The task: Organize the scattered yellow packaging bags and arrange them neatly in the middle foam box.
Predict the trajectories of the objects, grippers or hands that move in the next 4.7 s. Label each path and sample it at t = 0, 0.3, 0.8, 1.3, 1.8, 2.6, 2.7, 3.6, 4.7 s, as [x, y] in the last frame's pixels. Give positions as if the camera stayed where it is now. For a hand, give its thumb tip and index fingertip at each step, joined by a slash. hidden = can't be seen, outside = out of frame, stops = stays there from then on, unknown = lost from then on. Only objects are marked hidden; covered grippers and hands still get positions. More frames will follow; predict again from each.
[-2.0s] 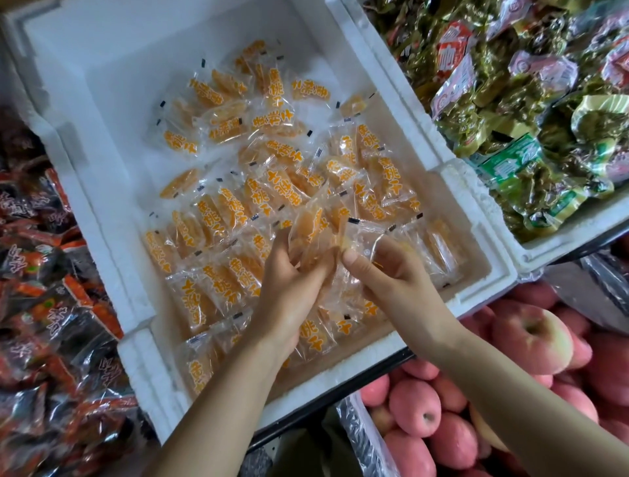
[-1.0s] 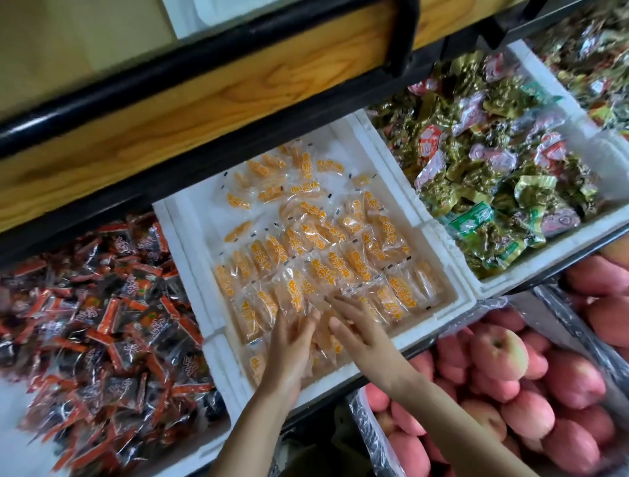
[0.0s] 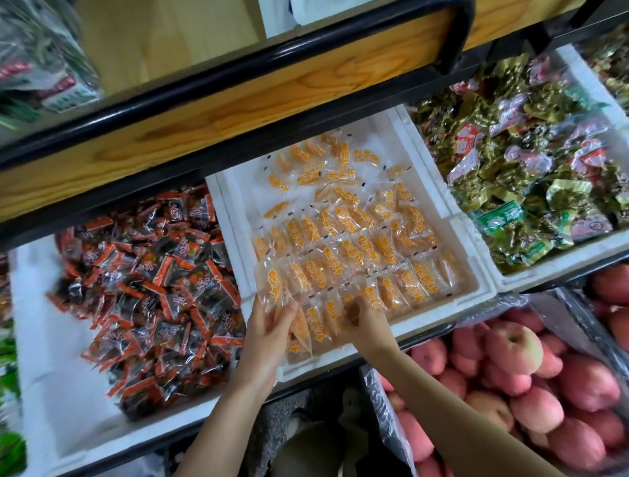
yellow dried peach packet: [274, 285] [265, 297] [344, 272] [372, 300] [367, 296] hidden hidden hidden hidden
yellow dried peach packet: [300, 329] [296, 341] [314, 370] [314, 346] [310, 335] [345, 320] [343, 322] [334, 331] [343, 320]
left hand: [300, 300]/[281, 280] [295, 314]/[289, 301] [325, 336]/[322, 317] [306, 315]/[304, 309] [302, 313]/[309, 299] [335, 303]/[340, 310] [332, 300]/[337, 304] [333, 310]/[332, 305] [332, 303]/[332, 304]
right hand: [345, 313]/[347, 307] [339, 307]/[340, 300] [333, 283]/[348, 290] [368, 298]/[370, 292] [356, 298]/[362, 282] [368, 315]/[374, 309] [381, 306]/[386, 297] [372, 280]/[376, 268] [378, 295]/[381, 293]

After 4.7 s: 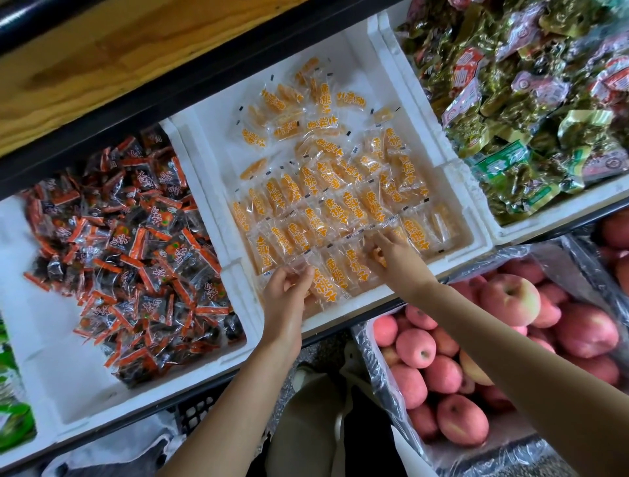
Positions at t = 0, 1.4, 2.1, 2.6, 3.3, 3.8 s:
yellow dried peach packet: [254, 168] [254, 168] [265, 162] [294, 134] [383, 211] [411, 223]
yellow dried peach packet: [322, 124] [322, 124] [320, 120] [315, 130] [443, 228] [446, 228]
left hand: [311, 268]/[310, 269] [353, 272]/[356, 253] [266, 165]/[260, 150] [293, 120]/[299, 113] [382, 188]/[378, 186] [405, 200]/[401, 193]
right hand: [363, 256]/[367, 254] [379, 256]/[379, 249] [329, 127]/[320, 107] [308, 135]/[314, 113] [425, 230]/[439, 216] [431, 226]/[435, 207]

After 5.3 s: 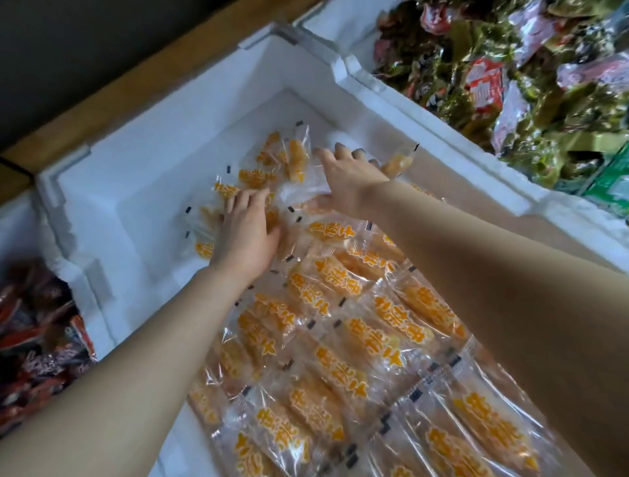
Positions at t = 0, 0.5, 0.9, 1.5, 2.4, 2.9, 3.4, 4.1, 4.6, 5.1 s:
yellow dried peach packet: hidden [316, 180] [308, 137] [464, 286] [526, 383] [549, 325] [537, 354] [474, 331] hidden hidden
yellow dried peach packet: [297, 159] [290, 172] [288, 165] [416, 274] [454, 339] [457, 341] [443, 348] [460, 357] [460, 285] [500, 232]
yellow dried peach packet: [270, 216] [270, 217] [255, 199] [380, 282] [391, 322] [395, 324] [380, 331] [396, 339] [452, 346] [408, 299]
left hand: [275, 220]/[263, 183] [285, 227]/[263, 202] [275, 188]/[256, 176] [443, 268]/[397, 254] [457, 306]/[408, 279] [459, 301]/[410, 276] [442, 306]/[393, 287] [460, 317]/[410, 295] [441, 273]/[434, 286] [397, 236]/[397, 242]
right hand: [314, 199]/[320, 154] [315, 205]/[320, 156] [292, 163]/[310, 129] [408, 320]/[430, 284] [525, 417]/[526, 351] [561, 356]/[589, 312] [529, 306]/[563, 319] [491, 336]/[460, 315] [468, 316]/[471, 259] [483, 228]/[460, 192]

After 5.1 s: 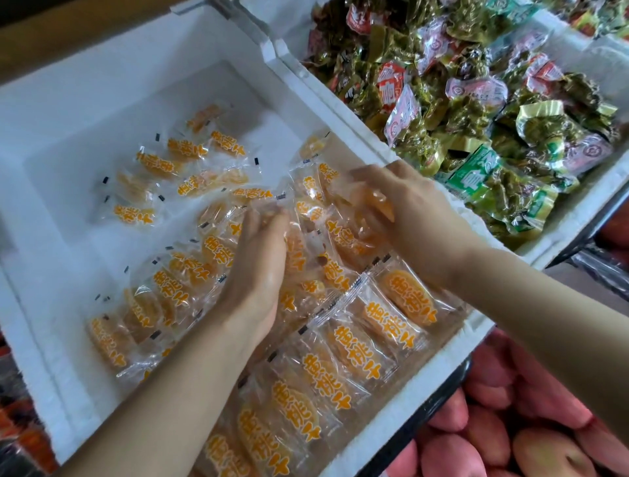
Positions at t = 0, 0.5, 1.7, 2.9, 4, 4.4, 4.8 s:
yellow dried peach packet: [371, 202] [368, 196] [354, 220] hidden hidden hidden hidden
yellow dried peach packet: [296, 251] [316, 246] [338, 243] hidden hidden hidden hidden
yellow dried peach packet: [253, 194] [253, 194] [253, 194] [253, 194] [228, 172] [183, 263] [226, 320]
yellow dried peach packet: hidden hidden hidden [209, 213] [194, 185] [171, 281] [192, 360]
left hand: [292, 199]/[294, 205] [320, 213]/[300, 203] [320, 196]/[305, 183] [283, 260]/[273, 252] [202, 185]/[186, 179] [176, 267]/[142, 231] [203, 330]/[190, 299]
right hand: [361, 199]/[347, 169] [350, 199]/[349, 156] [345, 166]/[308, 137] [342, 271]/[300, 260] [224, 180]/[230, 150] [167, 277]/[158, 215] [272, 375]/[245, 297]

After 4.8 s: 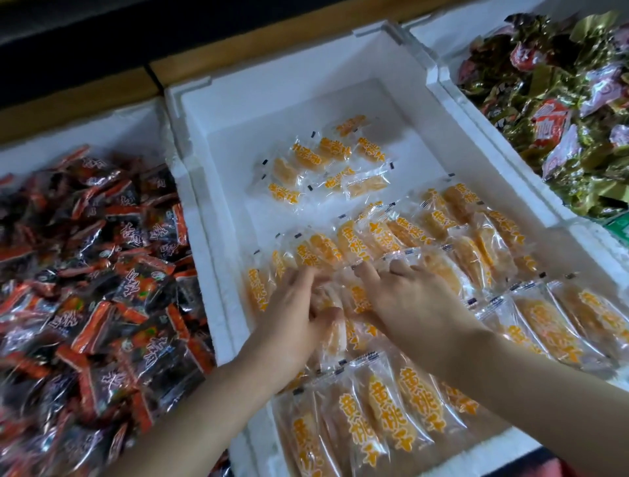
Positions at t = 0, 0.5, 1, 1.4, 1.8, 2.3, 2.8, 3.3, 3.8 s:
yellow dried peach packet: [284, 194] [284, 194] [298, 173] [308, 159] [312, 162] [223, 267] [277, 284] hidden hidden
yellow dried peach packet: [360, 300] [371, 315] [371, 315] [371, 315] [371, 315] hidden hidden hidden hidden
yellow dried peach packet: [367, 185] [367, 185] [356, 180] [365, 158] [355, 164] [282, 331] hidden hidden hidden
yellow dried peach packet: [285, 172] [285, 172] [297, 163] [292, 171] [285, 181] [275, 197] stops
left hand: [342, 302]/[335, 273] [325, 221]/[315, 198] [315, 164]/[290, 156] [318, 159]/[311, 161] [330, 175]/[314, 164] [249, 282]/[219, 260] [304, 305]/[279, 268] [366, 325]/[340, 277] [361, 321]/[342, 286]
right hand: [387, 363]/[378, 285] [364, 203]/[359, 168] [348, 192]/[368, 139] [368, 161]/[384, 149] [353, 162]/[364, 177] [265, 310]/[273, 277] [284, 266]/[276, 244] [381, 266]/[373, 247] [361, 288]/[354, 252]

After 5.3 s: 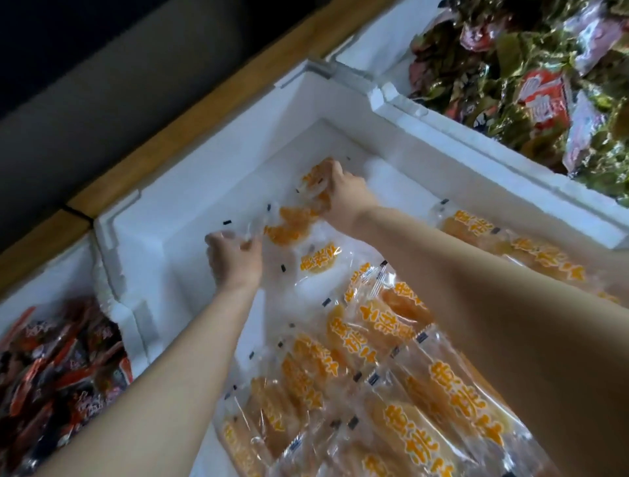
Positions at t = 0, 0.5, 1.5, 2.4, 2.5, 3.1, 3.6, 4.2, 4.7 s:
yellow dried peach packet: [282, 234] [314, 239] [342, 363] outside outside outside hidden hidden hidden
yellow dried peach packet: [297, 216] [291, 196] [219, 301] [171, 476] outside outside outside outside outside
yellow dried peach packet: [236, 239] [275, 213] [279, 381] outside outside outside outside outside outside
left hand: [260, 230]/[238, 232] [305, 200]/[297, 204] [257, 281]/[243, 294] [227, 468]/[207, 434] [221, 473]/[194, 437] outside outside outside outside
right hand: [317, 203]/[327, 171] [310, 216]/[315, 202] [350, 307]/[356, 275] [345, 427]/[320, 416] [345, 418]/[312, 406] outside [296, 475]/[276, 447] outside/[230, 466] outside/[274, 445]

